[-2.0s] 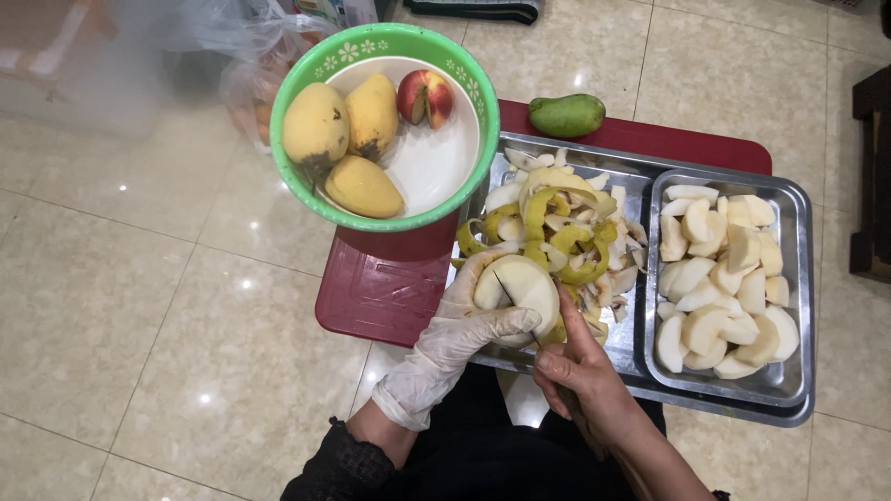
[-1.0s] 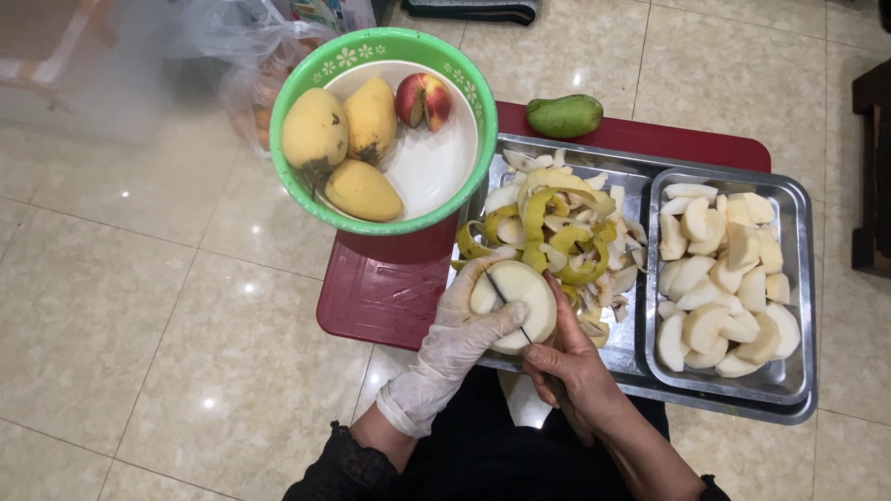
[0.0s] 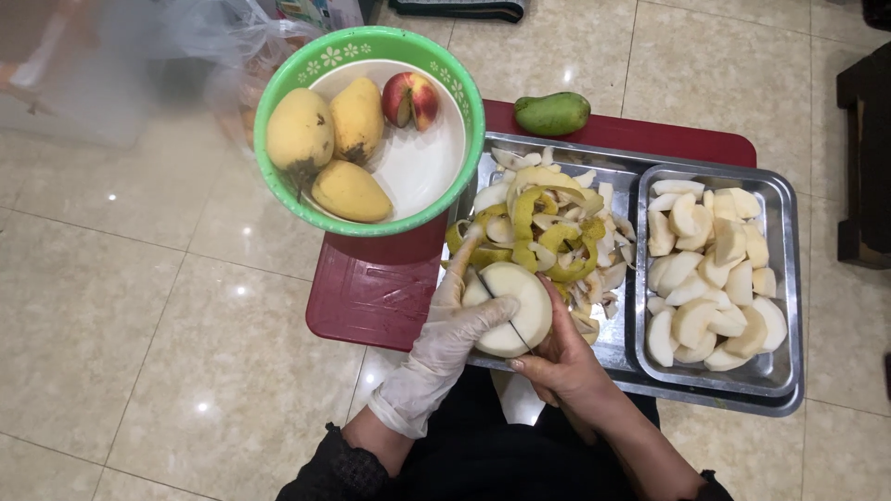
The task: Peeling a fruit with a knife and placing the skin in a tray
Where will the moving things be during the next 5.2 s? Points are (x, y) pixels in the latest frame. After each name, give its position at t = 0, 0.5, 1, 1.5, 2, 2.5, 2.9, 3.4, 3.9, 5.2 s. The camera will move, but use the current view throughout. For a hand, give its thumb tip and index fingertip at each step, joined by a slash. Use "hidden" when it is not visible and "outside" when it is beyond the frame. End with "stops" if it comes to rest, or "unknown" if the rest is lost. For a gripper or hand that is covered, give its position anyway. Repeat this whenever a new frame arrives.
knife with dark blade and wooden handle: (532, 351) (533, 347) (526, 346) (540, 360) (540, 359) (545, 358) (544, 356) (549, 357) (556, 362) (617, 360)
peeled pear: (507, 308) (506, 304) (504, 304) (510, 320) (512, 318) (512, 318) (516, 316) (518, 318) (524, 323) (520, 335)
left hand: (514, 302)/(479, 230) (506, 294)/(497, 259) (502, 308)/(497, 257) (512, 317)/(512, 276) (522, 324)/(501, 275) (511, 313)/(527, 280) (529, 321)/(515, 276) (524, 315)/(516, 275) (532, 321)/(526, 283) (487, 304)/(523, 282)
right hand: (511, 363)/(540, 276) (519, 357)/(538, 271) (519, 351)/(539, 270) (517, 375)/(548, 283) (521, 372)/(545, 282) (520, 367)/(541, 282) (521, 367)/(542, 280) (522, 368)/(545, 283) (526, 373)/(552, 286) (603, 360)/(612, 322)

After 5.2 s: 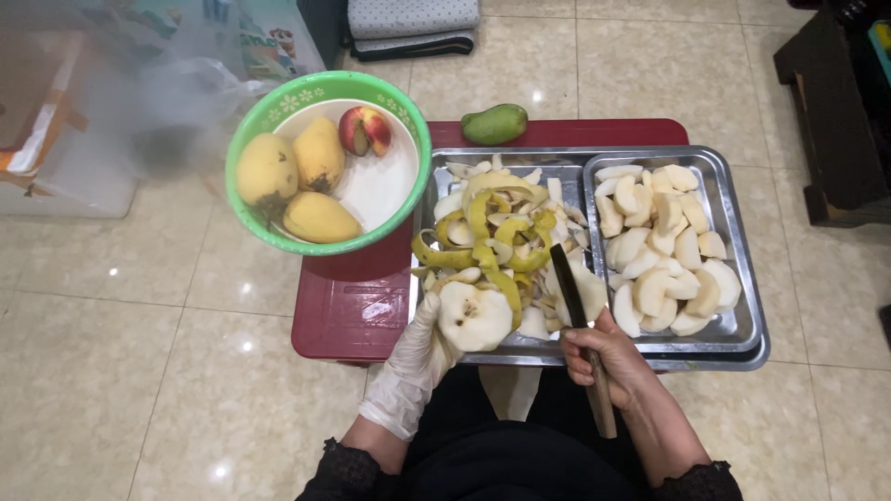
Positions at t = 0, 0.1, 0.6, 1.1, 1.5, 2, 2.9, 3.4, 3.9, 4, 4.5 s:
knife with dark blade and wooden handle: (581, 334) (585, 338) (589, 335) (543, 319) (486, 320) (474, 304) (532, 300) (479, 326) (459, 321) (459, 314) (465, 312)
peeled pear: (473, 316) (478, 317) (484, 311) (475, 294) (452, 278) (445, 274) (439, 270) (431, 269) (436, 266) (438, 269) (436, 276)
left hand: (436, 290)/(472, 270) (428, 279)/(472, 266) (446, 296)/(475, 267) (445, 296)/(481, 248) (452, 307)/(464, 236) (457, 303)/(442, 237) (395, 261)/(431, 239) (377, 266)/(429, 237) (384, 275)/(429, 241) (392, 277)/(437, 246) (399, 291)/(454, 252)
right hand: (566, 335)/(572, 301) (566, 337)/(575, 302) (588, 329)/(592, 272) (542, 322)/(534, 250) (473, 330)/(472, 262) (467, 316)/(465, 257) (518, 274)/(531, 233) (469, 328)/(475, 267) (448, 325)/(462, 257) (451, 319)/(461, 258) (459, 317)/(455, 278)

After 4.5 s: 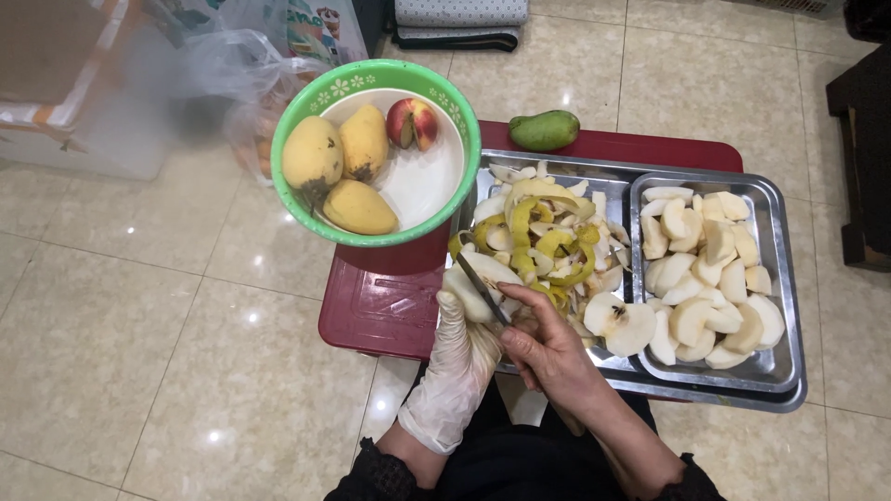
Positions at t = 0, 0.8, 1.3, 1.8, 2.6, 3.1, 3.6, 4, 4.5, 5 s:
knife with dark blade and wooden handle: (508, 327) (581, 318) (543, 342) (531, 355) (550, 336) (573, 323) (575, 318) (570, 286) (578, 283) (575, 294)
peeled pear: (480, 285) (480, 295) (481, 296) (492, 324) (504, 324) (494, 296) (486, 294) (473, 293) (478, 285) (491, 275)
left hand: (444, 298)/(498, 262) (440, 265)/(490, 265) (463, 252)/(504, 260) (482, 279)/(532, 333) (483, 270)/(538, 316) (467, 257)/(532, 274) (456, 257)/(515, 263) (439, 259)/(508, 264) (447, 257)/(503, 251) (461, 245)/(498, 239)
right hand: (503, 332)/(500, 290) (565, 285)/(568, 251) (536, 364)/(518, 298) (531, 375)/(503, 325) (548, 356)/(520, 310) (564, 312)/(551, 260) (562, 290)/(550, 258) (554, 296)/(567, 230) (561, 284)/(573, 237) (578, 286)/(554, 257)

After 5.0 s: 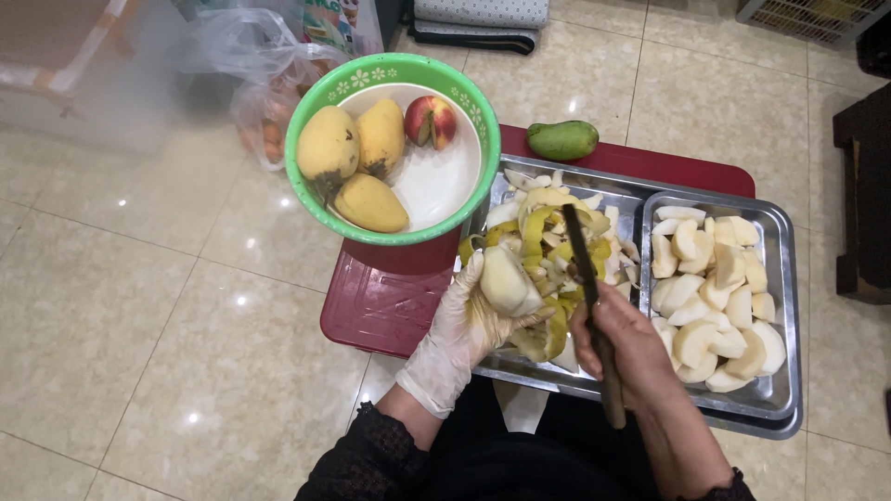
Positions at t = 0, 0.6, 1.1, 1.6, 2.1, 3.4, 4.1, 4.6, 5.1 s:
knife with dark blade and wooden handle: (593, 309) (552, 330) (559, 330) (556, 328) (550, 327) (593, 342) (755, 299) (745, 329) (601, 353)
peeled pear: (508, 283) (524, 283) (524, 280) (519, 279) (514, 278) (497, 303) (489, 320) (507, 320) (527, 303)
pear wedge: hidden hidden (551, 280) (548, 280) (543, 282) (562, 289) (656, 276) (712, 268) (712, 268)
left hand: (481, 250)/(517, 247) (496, 261)/(519, 240) (537, 296)/(506, 232) (535, 299)/(501, 233) (528, 294)/(506, 237) (490, 285)/(516, 273) (462, 296)/(502, 281) (488, 293)/(525, 294) (515, 290)/(505, 273)
right hand: (598, 301)/(574, 269) (547, 336)/(552, 271) (555, 335)/(558, 273) (556, 333)/(553, 273) (550, 329)/(548, 275) (602, 320)/(584, 320) (764, 269)/(760, 281) (752, 294)/(748, 310) (596, 359)/(592, 293)

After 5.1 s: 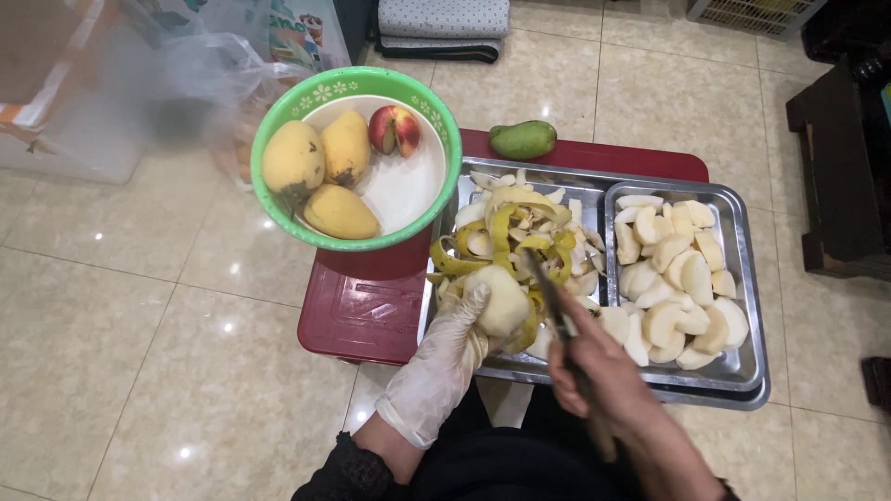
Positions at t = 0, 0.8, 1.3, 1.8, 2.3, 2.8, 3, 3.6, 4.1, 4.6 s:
knife with dark blade and wooden handle: (568, 341) (525, 350) (518, 349) (515, 352) (541, 342) (554, 289) (557, 269) (567, 272) (570, 296) (531, 320)
peeled pear: (497, 299) (482, 298) (475, 298) (477, 308) (472, 315) (446, 303) (464, 305) (516, 289) (500, 281) (495, 279)
left hand: (483, 287)/(475, 273) (496, 310)/(470, 272) (491, 318)/(461, 273) (489, 319)/(464, 285) (467, 303)/(466, 283) (432, 279)/(441, 280) (457, 282)/(465, 273) (514, 266)/(506, 264) (482, 262)/(490, 257) (487, 256)/(483, 246)
right hand: (563, 347)/(557, 285) (515, 341)/(510, 291) (510, 341)/(508, 289) (507, 341)/(499, 298) (548, 313)/(543, 367) (551, 245)/(545, 290) (551, 222)/(542, 266) (561, 236)/(547, 277) (568, 276)/(555, 246) (530, 302)/(517, 270)

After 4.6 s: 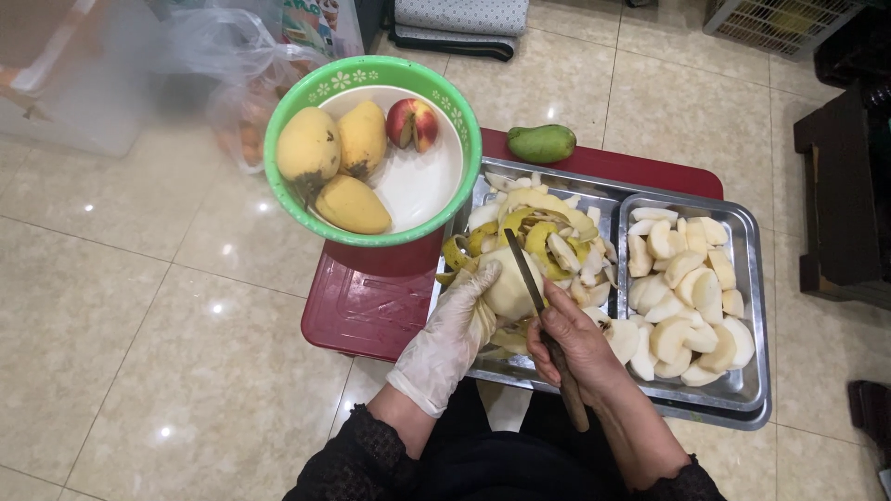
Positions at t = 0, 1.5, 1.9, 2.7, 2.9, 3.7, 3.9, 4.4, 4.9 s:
knife with dark blade and wooden handle: (546, 327) (536, 340) (541, 343) (579, 312) (546, 330) (521, 337) (518, 340) (512, 345) (511, 346)
peeled pear: (510, 283) (503, 294) (491, 298) (487, 285) (494, 287) (488, 286) (485, 288) (484, 296) (483, 298)
thin pear trimming: hidden (527, 288) (536, 288) (544, 277) stops
left hand: (504, 259)/(498, 248) (505, 295)/(500, 266) (484, 290)/(500, 265) (469, 266)/(475, 263) (480, 262)/(484, 262) (507, 284)/(494, 271) (507, 284)/(497, 267) (497, 279)/(486, 269) (497, 280)/(485, 275)
right hand: (547, 309)/(533, 275) (525, 322)/(514, 306) (543, 311)/(542, 370) (573, 281)/(578, 270) (546, 302)/(536, 276) (516, 319)/(506, 289) (512, 320)/(507, 288) (499, 322)/(501, 287) (501, 322)/(497, 294)

